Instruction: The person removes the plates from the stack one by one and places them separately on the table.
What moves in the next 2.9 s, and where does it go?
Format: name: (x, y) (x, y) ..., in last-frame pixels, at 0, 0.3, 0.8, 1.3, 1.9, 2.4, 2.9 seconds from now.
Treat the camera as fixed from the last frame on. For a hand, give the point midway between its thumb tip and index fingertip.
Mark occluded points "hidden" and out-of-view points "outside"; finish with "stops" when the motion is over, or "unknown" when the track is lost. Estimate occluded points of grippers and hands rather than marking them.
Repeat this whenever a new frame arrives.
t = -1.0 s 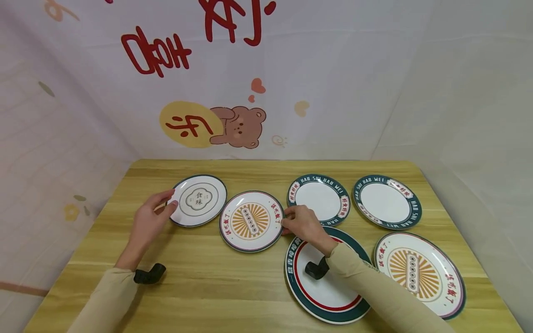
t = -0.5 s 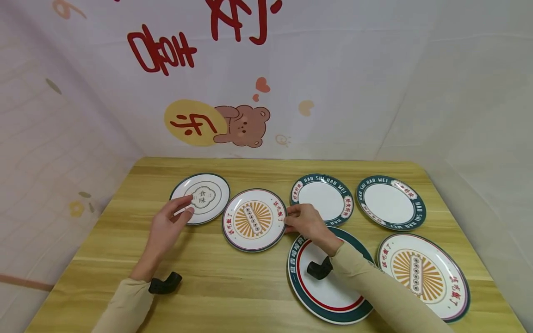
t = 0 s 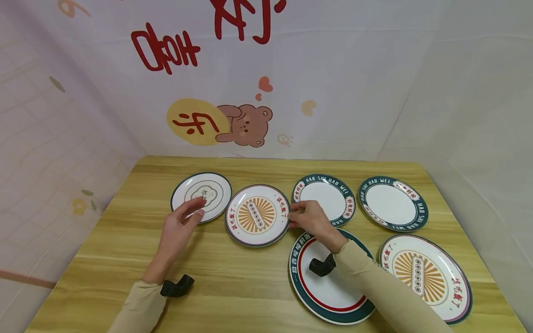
small white plate with orange sunburst: (258, 216) (260, 209) (261, 206) stops
right hand: (290, 213) (291, 207) (291, 202) (289, 199) (293, 195) stops

